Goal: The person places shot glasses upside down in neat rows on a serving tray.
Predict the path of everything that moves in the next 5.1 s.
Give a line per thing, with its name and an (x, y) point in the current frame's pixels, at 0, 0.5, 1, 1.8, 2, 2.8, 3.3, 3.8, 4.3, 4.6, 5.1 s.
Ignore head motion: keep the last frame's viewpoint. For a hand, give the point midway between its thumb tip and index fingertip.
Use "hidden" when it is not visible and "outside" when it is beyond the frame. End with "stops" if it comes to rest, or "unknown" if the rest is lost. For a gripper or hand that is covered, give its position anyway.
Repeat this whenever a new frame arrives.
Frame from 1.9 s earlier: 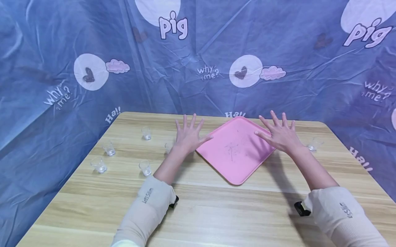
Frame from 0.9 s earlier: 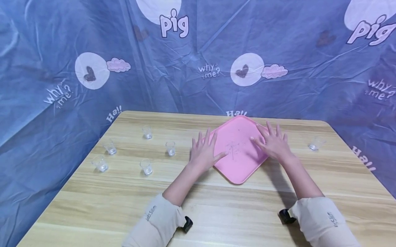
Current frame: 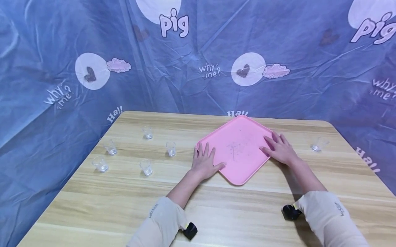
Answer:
pink serving tray: (238, 150) (238, 149) (240, 148) (239, 148) (239, 148) (237, 146) (236, 147) (236, 147) (238, 150) (240, 153) (244, 156)
left hand: (224, 156) (221, 154) (218, 149) (227, 161) (227, 162) (221, 152) (219, 150) unknown
right hand: (269, 143) (270, 144) (271, 148) (268, 144) (268, 145) (269, 155) (270, 153) (269, 149) (270, 154) (272, 157) unknown

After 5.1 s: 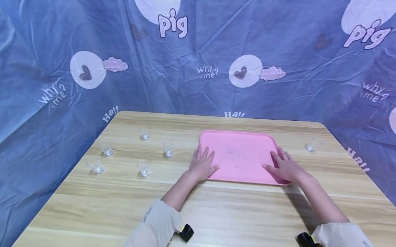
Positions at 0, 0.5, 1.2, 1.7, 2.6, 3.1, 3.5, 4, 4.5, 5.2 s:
clear shot glass: (311, 145) (311, 145) (311, 145) (311, 145) (312, 144) (311, 144) (308, 143) (301, 138) (289, 137) (280, 136)
left hand: (220, 160) (218, 157) (207, 148) (207, 150) stops

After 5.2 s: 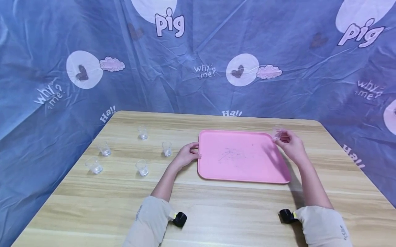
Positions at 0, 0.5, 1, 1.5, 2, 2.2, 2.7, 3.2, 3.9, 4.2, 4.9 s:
clear shot glass: (277, 134) (275, 135) (272, 138) (272, 140) (270, 145) (270, 146) (271, 148) stops
right hand: (282, 137) (283, 138) (281, 138) (284, 138) (280, 137) (278, 140) (277, 145) (279, 144) (284, 138) (291, 142) (285, 151)

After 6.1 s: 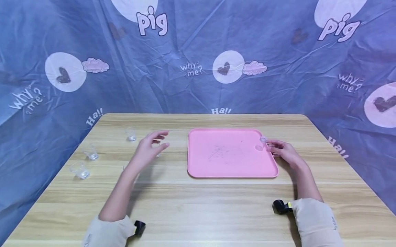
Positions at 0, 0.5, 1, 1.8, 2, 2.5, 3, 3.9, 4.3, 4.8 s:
clear shot glass: (131, 171) (131, 171) (131, 171) (131, 170) (131, 171) (131, 171) (131, 170) (130, 169) (132, 166) (139, 160)
left hand: (171, 138) (135, 153) (131, 170) (135, 174) (137, 175) (136, 175) (137, 176) (134, 173) (137, 170) (145, 164)

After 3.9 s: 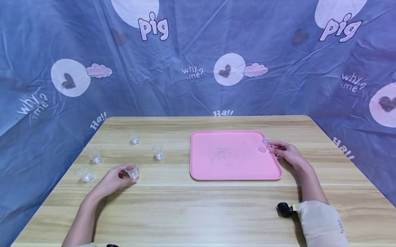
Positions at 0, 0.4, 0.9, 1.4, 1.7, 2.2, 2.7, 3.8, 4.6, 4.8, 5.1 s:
clear shot glass: (132, 172) (134, 169) (142, 163) (156, 154) (165, 149) (185, 143) (205, 140) (234, 136) (241, 141) stops
left hand: (137, 175) (139, 173) (147, 167) (161, 159) (170, 155) (190, 148) (211, 144) (238, 142) (244, 141) (244, 141) (246, 138)

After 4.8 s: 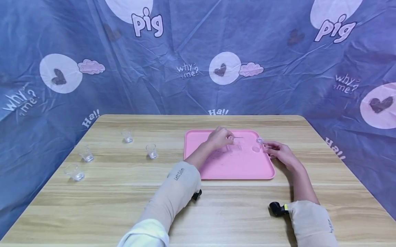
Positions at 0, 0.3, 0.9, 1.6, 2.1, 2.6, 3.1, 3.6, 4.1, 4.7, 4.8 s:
clear shot glass: (236, 141) (237, 141) (240, 141) (246, 142) stops
left hand: (239, 141) (240, 137) (249, 136) (257, 139) (258, 139) (247, 133) (227, 132) (193, 128) (168, 130) (157, 141) (157, 143)

